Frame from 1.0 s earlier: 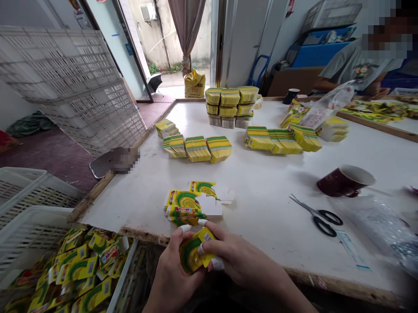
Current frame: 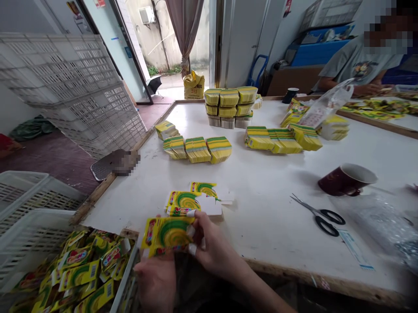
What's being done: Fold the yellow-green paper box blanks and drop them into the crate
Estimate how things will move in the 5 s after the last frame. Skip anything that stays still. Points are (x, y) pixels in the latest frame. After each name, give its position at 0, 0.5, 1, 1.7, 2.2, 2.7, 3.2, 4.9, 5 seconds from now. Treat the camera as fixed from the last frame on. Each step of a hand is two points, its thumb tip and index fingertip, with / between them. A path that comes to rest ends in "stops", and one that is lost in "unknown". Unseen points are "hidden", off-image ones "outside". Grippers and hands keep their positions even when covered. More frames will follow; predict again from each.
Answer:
yellow-green paper box: (170, 235) (177, 236) (185, 235) (197, 253) (209, 256) (200, 259) (198, 250) hidden hidden
yellow-green paper box: (187, 203) (187, 203) (187, 203) (187, 203) (187, 203) (187, 203) (187, 203) (179, 242) (180, 242)
right hand: (194, 247)/(186, 218) (188, 257)/(189, 238) (202, 254)/(195, 239) (217, 244)/(205, 249) (210, 241)/(205, 219) (204, 268)/(190, 232) (211, 264)/(200, 254) (181, 274)/(185, 246) (184, 268)/(187, 245)

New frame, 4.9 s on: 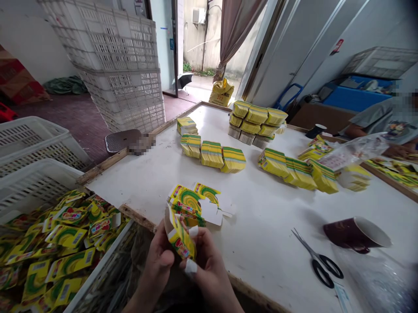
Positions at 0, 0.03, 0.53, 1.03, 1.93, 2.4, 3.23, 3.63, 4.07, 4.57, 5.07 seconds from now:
yellow-green paper box: (180, 235) (182, 235) (193, 251) (208, 263) (192, 249) (91, 214) hidden hidden hidden hidden hidden
yellow-green paper box: (189, 202) (189, 202) (189, 202) (189, 202) (189, 202) (189, 202) (197, 208) (191, 205) (163, 235) (190, 226) (200, 258)
left hand: (168, 248)/(178, 228) (174, 246)/(179, 228) (198, 290)/(199, 230) (204, 276)/(208, 238) (195, 264)/(190, 226) (88, 228)/(130, 204) (192, 224)/(199, 204) (200, 227)/(178, 183) (141, 222)/(166, 219) (181, 229)/(187, 225) (202, 297)/(208, 245)
right hand: (177, 266)/(184, 241) (181, 261)/(186, 241) (201, 263)/(192, 266) (202, 245)/(200, 226) (202, 261)/(193, 249) (201, 218)/(201, 201) (209, 225)/(198, 207) (205, 224)/(205, 203) (175, 274)/(176, 239) (204, 241)/(204, 245) (207, 267)/(198, 259)

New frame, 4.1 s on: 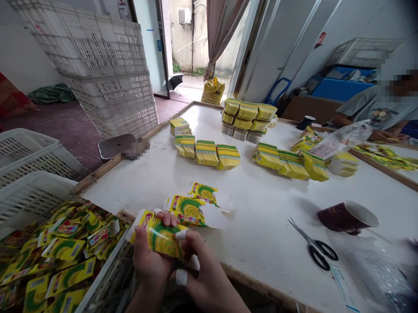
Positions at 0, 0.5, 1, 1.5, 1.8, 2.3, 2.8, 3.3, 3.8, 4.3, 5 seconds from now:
yellow-green paper box: (160, 236) (187, 226) (199, 255) (208, 259) (205, 245) (197, 249) (192, 253) (134, 236) (76, 220) stops
yellow-green paper box: (191, 210) (191, 210) (191, 210) (191, 210) (191, 210) (191, 210) (191, 210) (189, 209) (173, 226) (182, 227) (188, 231)
left hand: (139, 226)/(164, 220) (180, 229)/(186, 224) (205, 293)/(208, 242) (205, 277)/(209, 241) (197, 259)/(196, 226) (194, 267)/(197, 237) (192, 270)/(194, 238) (93, 226)/(114, 216) (131, 244)/(157, 214) (160, 235)/(180, 217) (173, 236)/(175, 229)
right hand: (177, 273)/(175, 239) (203, 238)/(203, 243) (208, 263)/(198, 257) unknown

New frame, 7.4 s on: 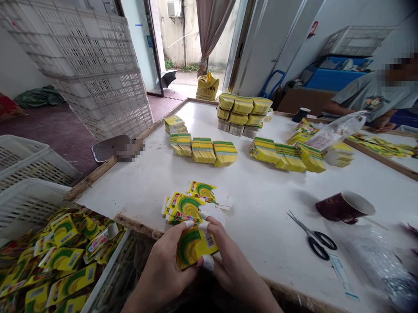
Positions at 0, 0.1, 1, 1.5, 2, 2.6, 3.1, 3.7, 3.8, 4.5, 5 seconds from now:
yellow-green paper box: (197, 245) (167, 231) hidden hidden hidden hidden hidden hidden hidden hidden hidden
yellow-green paper box: (187, 207) (187, 207) (158, 243) (180, 228) (184, 268) (203, 252) (194, 249) (193, 247) (193, 246) (89, 231) hidden
yellow-green paper box: hidden hidden (187, 208) (187, 208) (187, 208) (187, 208) (187, 208) (187, 208) (187, 208) (186, 208) (177, 217)
left hand: (200, 260)/(193, 226) (169, 242)/(157, 215) (130, 262)/(162, 223) (157, 233)/(173, 225) (166, 275)/(184, 223) (206, 264)/(196, 230) (202, 257)/(197, 232) (192, 260)/(193, 236) (194, 260)/(193, 233) (59, 251)/(105, 213) (118, 245)/(150, 213)
right hand: (202, 257)/(202, 229) (198, 245)/(208, 208) (186, 276)/(179, 235) (190, 248)/(186, 230) (203, 259)/(193, 268) (200, 244)/(190, 225) (198, 261)/(188, 228) (205, 259)/(195, 258) (205, 255)/(193, 245) (200, 224)/(199, 204) (192, 233)/(193, 207)

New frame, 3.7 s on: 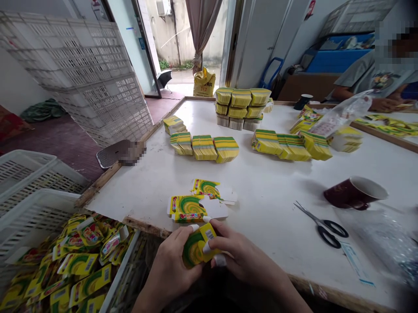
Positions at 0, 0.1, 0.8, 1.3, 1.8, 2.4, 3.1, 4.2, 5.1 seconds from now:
yellow-green paper box: (199, 244) (199, 244) (97, 236) hidden hidden hidden hidden hidden hidden
yellow-green paper box: (191, 207) (191, 207) (191, 207) (182, 217) (175, 233) (202, 255) (198, 249) hidden hidden
yellow-green paper box: hidden hidden hidden hidden (191, 207) (191, 207) (191, 207) (190, 208) (179, 234)
left hand: (200, 258)/(199, 234) (202, 257)/(199, 231) (72, 256)/(112, 218) (126, 247)/(155, 214) (155, 246)/(176, 224) (213, 275)/(207, 230) (208, 257)/(197, 226) (101, 239)/(140, 212) (161, 244)/(178, 226)
right hand: (212, 256)/(202, 255) (213, 252)/(200, 243) (205, 222)/(203, 202) (198, 231)/(197, 206) (186, 255)/(187, 237) (209, 261)/(195, 246) (206, 254)/(190, 226) (211, 218)/(200, 202) (188, 260)/(191, 237)

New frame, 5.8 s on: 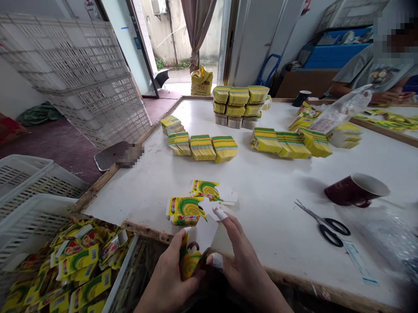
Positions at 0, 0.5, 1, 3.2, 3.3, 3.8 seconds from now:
yellow-green paper box: (194, 253) (208, 258) (202, 258) (96, 267) stops
yellow-green paper box: (188, 209) (188, 209) (188, 209) (181, 242) (187, 242) (199, 257)
left hand: (200, 270)/(194, 231) (205, 270)/(201, 237) (206, 260)/(198, 228) (170, 242)/(169, 235) (159, 244)/(170, 235) (210, 263)/(197, 233)
right hand: (209, 251)/(212, 213) (215, 236)/(192, 231) (205, 255)/(191, 228) (198, 251)/(199, 249) (207, 244)/(205, 250) (204, 247)/(213, 206)

